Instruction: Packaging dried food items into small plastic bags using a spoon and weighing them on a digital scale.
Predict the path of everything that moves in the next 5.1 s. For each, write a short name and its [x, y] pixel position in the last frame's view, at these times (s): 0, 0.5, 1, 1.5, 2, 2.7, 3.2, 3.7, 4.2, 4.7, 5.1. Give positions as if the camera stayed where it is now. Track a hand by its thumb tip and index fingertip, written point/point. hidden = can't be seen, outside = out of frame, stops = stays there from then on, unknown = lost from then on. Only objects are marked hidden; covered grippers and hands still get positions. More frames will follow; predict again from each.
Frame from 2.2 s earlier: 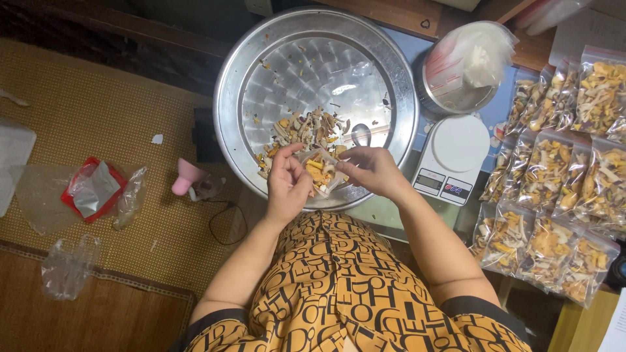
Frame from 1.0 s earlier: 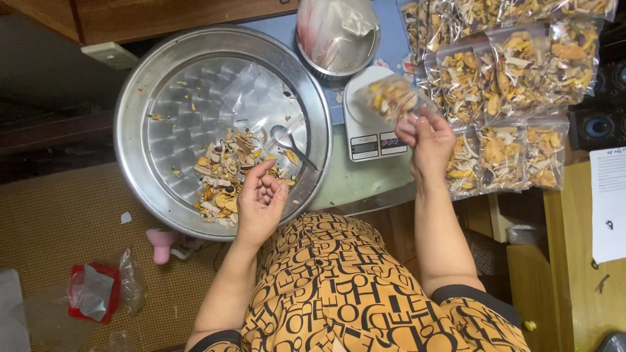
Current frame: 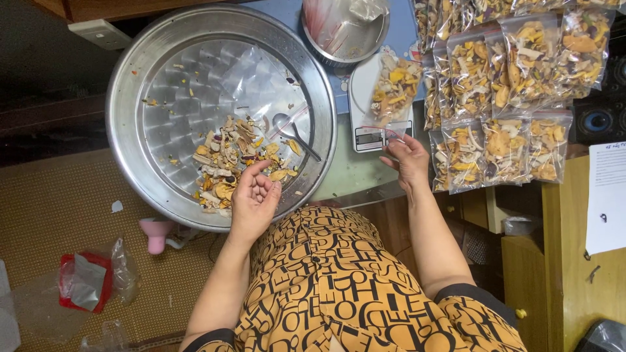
clear zip bag full of dried fruit chips: [393, 93] [386, 121] [281, 174] [291, 194] [292, 197] [281, 192] [273, 204] [273, 212] [276, 218] stops
left hand: [276, 184]/[267, 162] [280, 188]/[265, 162] [298, 186]/[293, 169] [282, 178]/[292, 186] [282, 188]/[292, 189] [304, 215]/[279, 178] [282, 219]/[273, 179] [257, 201]/[271, 195] [267, 212]/[264, 202] [265, 210]/[264, 205] [275, 207]/[271, 203]
right hand: [391, 145]/[401, 135] [410, 127]/[412, 115] [322, 155]/[313, 149] [312, 164]/[309, 157] [313, 164]/[309, 158] [311, 163]/[307, 151] [301, 185]/[300, 180] [292, 197]/[290, 187] [295, 190]/[298, 186] [282, 206]/[285, 191] [278, 203]/[280, 200]

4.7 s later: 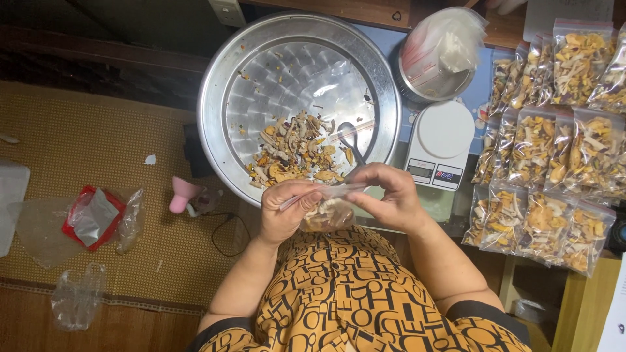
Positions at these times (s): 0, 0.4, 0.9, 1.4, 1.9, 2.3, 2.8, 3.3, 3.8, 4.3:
clear zip bag full of dried fruit chips: [327, 207] [327, 207] [329, 203] [330, 198] [335, 200] [335, 203] [330, 195] [335, 198] [339, 197] [329, 168]
left hand: [320, 196]/[321, 191] [329, 196]/[327, 192] [309, 192]/[314, 184] [306, 188]/[316, 185] [326, 194]/[327, 187] [335, 193]/[334, 191] [318, 185]/[321, 181] [328, 185]/[332, 182] [335, 180]/[338, 177] [340, 179]/[328, 154]
right hand: [342, 196]/[349, 183] [336, 193]/[339, 190] [345, 185]/[349, 183] [345, 188]/[350, 184] [342, 191]/[349, 187] [339, 194]/[341, 192] [354, 184]/[353, 179] [345, 186]/[347, 184] [347, 181]/[350, 179] [334, 191]/[344, 160]

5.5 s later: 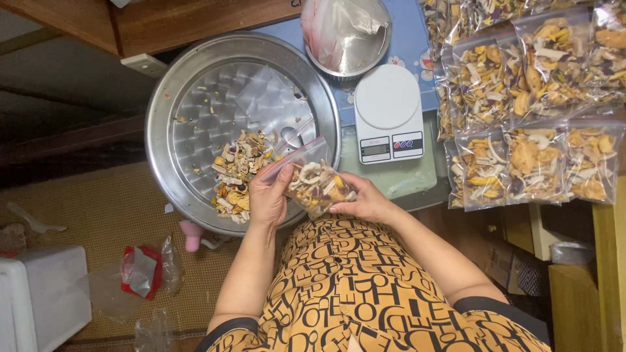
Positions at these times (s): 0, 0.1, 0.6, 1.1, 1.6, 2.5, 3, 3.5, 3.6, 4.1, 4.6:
clear zip bag full of dried fruit chips: [313, 181] [319, 182] [342, 182] [354, 179] [355, 182] [358, 179] [356, 176] [352, 170] [353, 166] [363, 161] [367, 165]
left hand: [293, 167]/[291, 161] [296, 167]/[295, 162] [334, 163]/[329, 160] [349, 164]/[343, 156] [352, 163]/[348, 159] [347, 160]/[341, 155] [334, 161]/[330, 157] [339, 174]/[319, 137] [345, 181]/[330, 150] [375, 183]/[375, 165] [375, 171]/[376, 162]
right hand: [330, 216]/[326, 181] [335, 216]/[329, 182] [361, 214]/[356, 181] [375, 208]/[370, 177] [377, 206]/[370, 179] [379, 209]/[374, 175] [381, 209]/[376, 178] [377, 208]/[377, 175] [381, 201]/[381, 172] [390, 189]/[387, 176] [397, 194]/[394, 174]

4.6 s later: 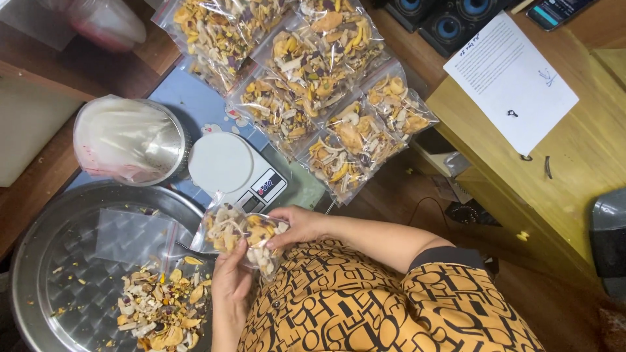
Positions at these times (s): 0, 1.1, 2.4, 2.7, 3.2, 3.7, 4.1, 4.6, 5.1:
clear zip bag full of dried fruit chips: [243, 235] [338, 179] [401, 94] [382, 98] stops
clear zip bag with red seal: [137, 238] [137, 238] [137, 238] [137, 238] [137, 238] [142, 231] [166, 290] [171, 324] [175, 315]
left hand: [245, 243]/[244, 230] [284, 203]/[289, 196] [232, 230]/[239, 220] [223, 255]/[228, 244] [223, 309]/[227, 297] [212, 337]/[215, 327] [179, 328]/[187, 315] [166, 344]/[173, 350] [173, 338]/[182, 341]
right hand: [274, 248]/[266, 227] [352, 188]/[345, 159] [365, 100]/[364, 83] [256, 170]/[249, 168] [160, 169]/[153, 167] [179, 237]/[172, 240] [176, 318]/[166, 317] outside/[164, 344] outside/[184, 344]

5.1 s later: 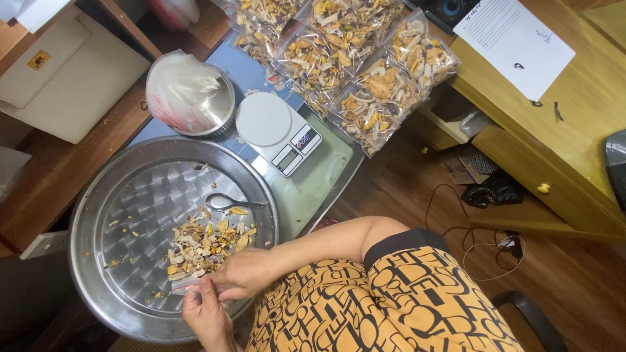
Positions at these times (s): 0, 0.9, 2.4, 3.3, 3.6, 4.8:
clear zip bag with red seal: [200, 271] [177, 312] [242, 259] [233, 296] [237, 289] [239, 268]
left hand: [204, 281]/[212, 287] [177, 340]/[174, 332] [215, 279]/[210, 273] [203, 320]/[191, 314] [209, 318]/[198, 312] [207, 293]/[200, 287]
right hand: [223, 298]/[216, 286] [225, 281]/[208, 265] [204, 293]/[186, 281] [255, 252]/[212, 230] [235, 254]/[201, 254] [204, 270]/[186, 274]

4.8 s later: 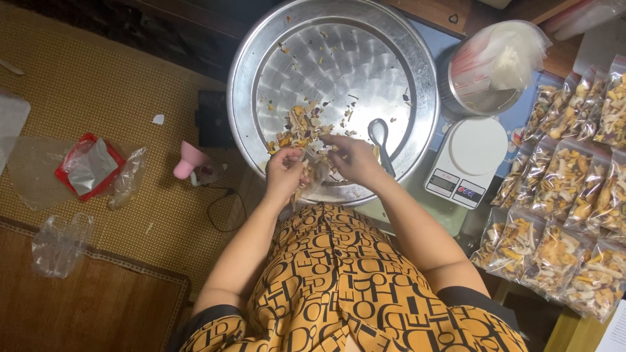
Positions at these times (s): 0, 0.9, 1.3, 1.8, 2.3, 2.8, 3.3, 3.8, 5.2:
clear zip bag with red seal: [309, 174] [303, 173] [322, 173] [323, 172] [314, 174] [294, 178] [305, 173] [320, 173] [283, 173]
left hand: [299, 162]/[300, 151] [294, 166]/[293, 156] [314, 160]/[315, 150] [313, 160]/[313, 149] [306, 166]/[306, 153] [280, 173]/[280, 158] [296, 167]/[297, 154] [312, 163]/[312, 149] [268, 167]/[264, 152]
right hand: [330, 155]/[322, 139] [331, 159]/[332, 138] [335, 172]/[327, 158] [338, 184]/[322, 144] [330, 166]/[319, 131] [323, 183]/[332, 139] [333, 163]/[329, 150] [322, 169]/[323, 149] [311, 178]/[303, 160]

